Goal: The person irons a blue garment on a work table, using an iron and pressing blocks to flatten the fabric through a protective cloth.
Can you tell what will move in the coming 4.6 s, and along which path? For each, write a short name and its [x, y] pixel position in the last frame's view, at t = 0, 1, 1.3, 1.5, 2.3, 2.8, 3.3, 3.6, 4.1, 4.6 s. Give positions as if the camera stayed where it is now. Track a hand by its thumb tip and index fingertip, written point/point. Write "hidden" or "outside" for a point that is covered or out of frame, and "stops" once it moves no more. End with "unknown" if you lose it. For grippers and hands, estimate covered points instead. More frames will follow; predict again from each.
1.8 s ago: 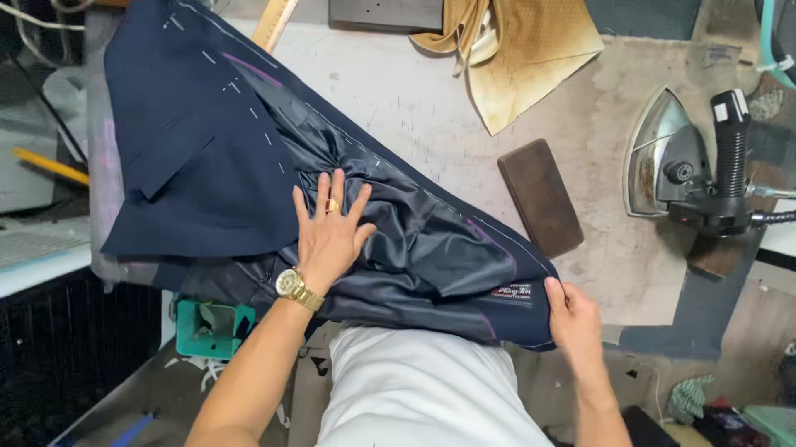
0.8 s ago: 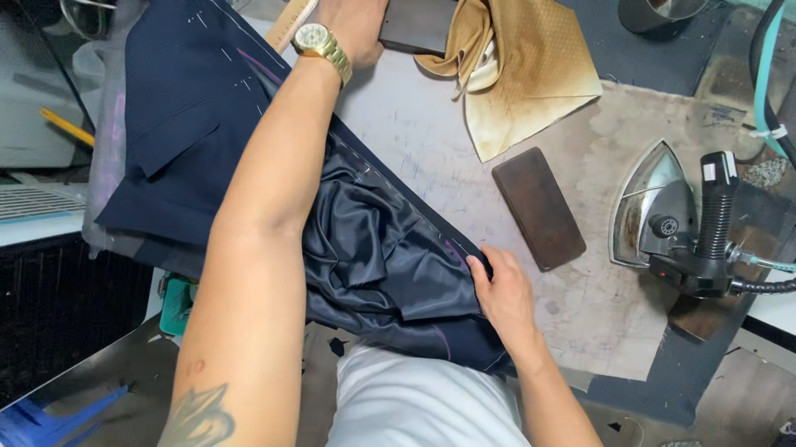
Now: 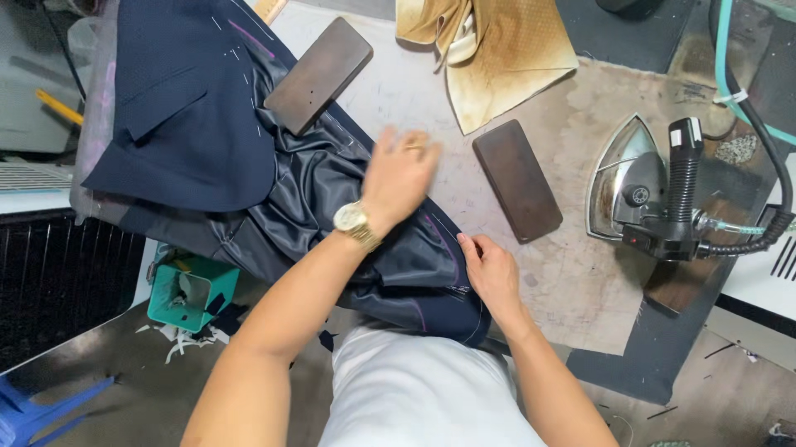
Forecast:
navy blue lined jacket: [292, 180] [287, 192] [278, 186] [297, 195] [302, 184] [291, 198] [291, 198] [291, 198] [294, 206] [315, 201]
dark brown pressing block: [517, 181] [319, 70] [305, 74] stops
scorched tan pressing cloth: [495, 52] [495, 52] [495, 52] [495, 52] [495, 52] [515, 107] [477, 147] [449, 151] [442, 152] [446, 144]
steam iron with black handle: [650, 192] [650, 192] [650, 192] [650, 192] [650, 192] [650, 192] [650, 192] [650, 192] [654, 194] [402, 161]
left hand: [439, 166]/[443, 152] [334, 113]/[296, 76] [359, 138]/[357, 117] [389, 173]/[379, 144] [484, 113]/[466, 117] [477, 97]/[495, 93] [348, 87]/[350, 75] [335, 131]/[324, 105] [501, 286]/[501, 291] [512, 273]/[504, 270]
right hand: [464, 237]/[465, 249] [496, 299]/[485, 310] [514, 272]/[517, 277] [451, 216]/[462, 222] [453, 207]/[467, 220] [611, 157]/[578, 154] [537, 247]/[530, 272] [604, 241]/[634, 235] [660, 157]/[666, 162] [371, 134]/[411, 133]

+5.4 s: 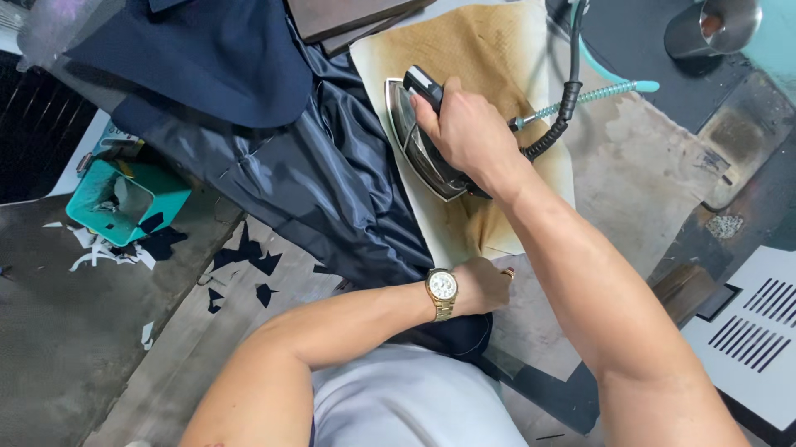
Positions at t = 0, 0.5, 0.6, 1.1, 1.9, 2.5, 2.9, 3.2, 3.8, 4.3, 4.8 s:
scorched tan pressing cloth: [466, 130] [465, 133] [464, 127] [463, 133] [461, 117] [460, 123] [459, 116] [464, 123] [466, 129] stops
steam iron with black handle: [442, 134] [428, 111] [428, 111] [431, 114] [461, 177] [452, 150] [455, 166] [446, 141] [421, 100] [422, 104] [427, 117]
right hand: [413, 96]/[447, 110] [397, 63]/[434, 76] [398, 66]/[436, 79] [399, 65]/[435, 80] [440, 150]/[472, 162] [425, 115]/[458, 125] [430, 135]/[464, 144] [416, 106]/[451, 116] [386, 54]/[424, 61] [388, 57]/[426, 64] [397, 71]/[432, 79]

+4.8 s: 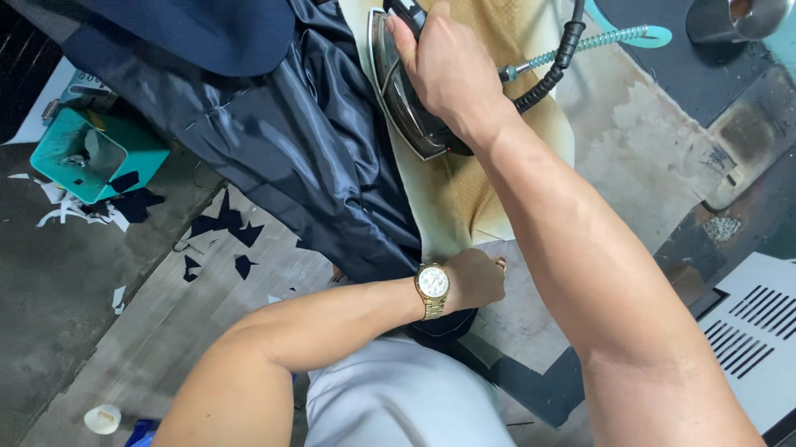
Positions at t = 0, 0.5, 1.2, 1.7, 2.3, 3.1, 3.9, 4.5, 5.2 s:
navy blue lined jacket: [284, 99] [281, 98] [275, 89] [282, 93] [284, 68] stops
dark brown pressing block: hidden hidden hidden hidden outside [445, 161] [443, 151] [445, 149] [452, 175]
dark brown pressing block: outside outside outside outside outside outside outside [393, 5] [406, 42]
scorched tan pressing cloth: [463, 109] [459, 103] [463, 103] [461, 97] [493, 119] stops
steam iron with black handle: [423, 81] [434, 112] [440, 135] [457, 173] [481, 200] [604, 265] [614, 247] stops
left hand: [474, 276]/[477, 289] [472, 279]/[472, 291] [470, 273]/[467, 285] [486, 282]/[474, 295] [397, 6]/outside [426, 185]/[470, 167] [360, 25]/[425, 28] [360, 41]/[413, 52] outside
right hand: [392, 21]/[432, 38] [402, 57]/[441, 73] [408, 82]/[448, 94] [430, 139]/[465, 150] [450, 199]/[483, 195] [586, 261]/[613, 244] [402, 143]/[434, 132] [402, 135]/[425, 123] [640, 234]/[655, 249]

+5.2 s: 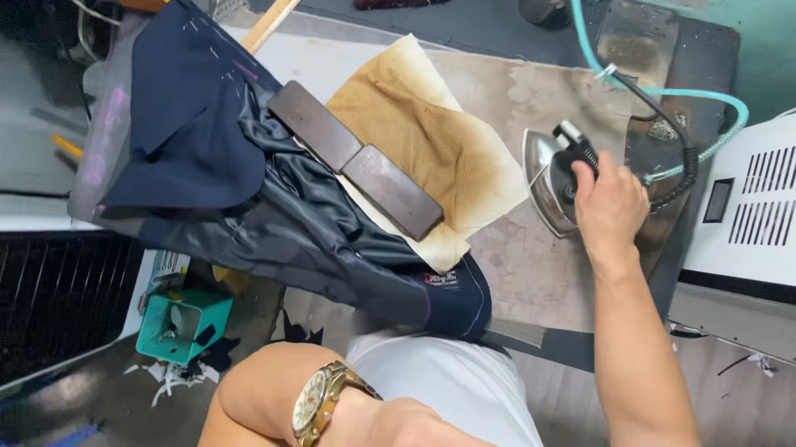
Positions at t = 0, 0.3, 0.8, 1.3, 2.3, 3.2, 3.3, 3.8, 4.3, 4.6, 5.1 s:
navy blue lined jacket: [280, 192] [280, 192] [280, 192] [280, 192] [280, 192] [280, 192] [280, 192] [280, 192] [280, 192] [280, 192] [271, 177]
dark brown pressing block: [393, 191] [393, 191] [393, 191] [394, 188] [393, 189] [390, 188] [391, 188] [390, 188] [432, 165] [375, 154] [398, 103]
dark brown pressing block: [315, 125] [315, 125] [315, 125] [316, 121] [315, 116] [313, 121] [312, 121] [326, 58] [315, 20] stops
scorched tan pressing cloth: [423, 149] [423, 149] [423, 149] [423, 149] [423, 149] [423, 149] [423, 149] [423, 149] [448, 80] [397, 25] [397, 25]
steam iron with black handle: [572, 184] [598, 147] [590, 153] stops
left hand: [443, 440]/outside outside [429, 315]/[441, 301] [337, 172]/[352, 135] [372, 204]/[408, 184] [309, 153]/[340, 139] [310, 152]/[338, 140] [322, 83]/[349, 57] [413, 48]/[398, 74] [373, 70]/[383, 73] [375, 111]/[386, 78]
right hand: [576, 165]/[598, 169] [613, 125]/[637, 106] [501, 269]/[500, 258] [408, 208]/[417, 192] [439, 242]/[461, 232] [368, 197]/[392, 179] [357, 193]/[381, 175] [358, 194]/[379, 173] [401, 170]/[423, 156] [341, 161]/[355, 144] [441, 221]/[450, 218]

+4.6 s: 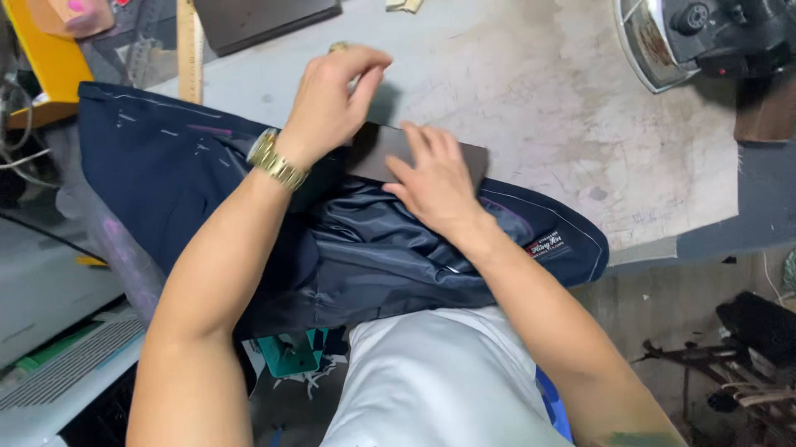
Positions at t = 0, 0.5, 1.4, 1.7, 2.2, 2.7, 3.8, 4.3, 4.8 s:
navy blue lined jacket: [311, 221] [312, 226] [308, 225] [310, 216] [299, 208] [320, 212] [324, 225] [339, 234] [332, 237]
dark brown pressing block: [417, 158] [411, 79] [324, 121] stops
dark brown pressing block: [264, 19] [264, 19] [264, 19] [264, 19] [264, 19] [264, 19] hidden [315, 98] [285, 104]
left hand: [377, 71]/[389, 66] [390, 108]/[382, 57] [150, 136]/[129, 130] [247, 139]/[227, 115] [152, 60]/[139, 69] [362, 137]/[337, 104] unknown
right hand: [385, 186]/[390, 161] [529, 197]/[537, 189] [580, 209]/[580, 218] [586, 211]/[586, 227] [548, 218]/[552, 218] [580, 212]/[590, 207] [550, 182]/[558, 177] [512, 174]/[528, 183] [557, 192]/[561, 178]

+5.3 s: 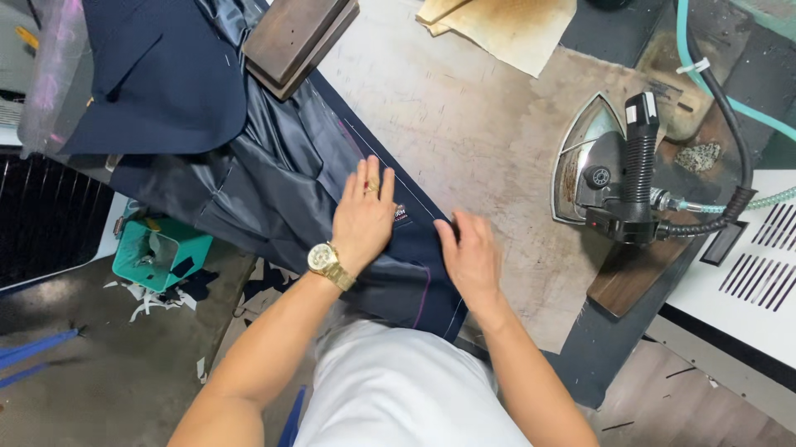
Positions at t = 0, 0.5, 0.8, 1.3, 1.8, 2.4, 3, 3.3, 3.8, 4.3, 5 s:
navy blue lined jacket: [255, 155] [257, 152] [237, 166] [237, 166] [237, 166] [237, 166] [237, 166] [237, 166] [253, 169] [264, 163] [258, 173]
scorched tan pressing cloth: [507, 25] [507, 25] outside outside [423, 49] [414, 67] [412, 133] [421, 137] [416, 127] [424, 126] [423, 125]
steam iron with black handle: [612, 174] [612, 174] [612, 174] [612, 174] [612, 174] [612, 174] [612, 174] [603, 179] [643, 169] [376, 137] [385, 159]
left hand: [397, 208]/[392, 173] [424, 70]/[423, 54] [448, 26]/[438, 22] outside outside outside [297, 110]/[306, 92] [357, 143]/[350, 107] [480, 259]/[477, 266] [481, 274]/[493, 269] [485, 292]/[499, 286]
right hand: [443, 224]/[457, 217] [445, 221]/[457, 233] [473, 77]/[511, 45] outside [430, 72]/[467, 31] [571, 211]/[560, 181] [525, 228]/[551, 214] [593, 212]/[604, 196] [655, 127]/[664, 146] [335, 107]/[378, 112] [345, 137]/[385, 145]

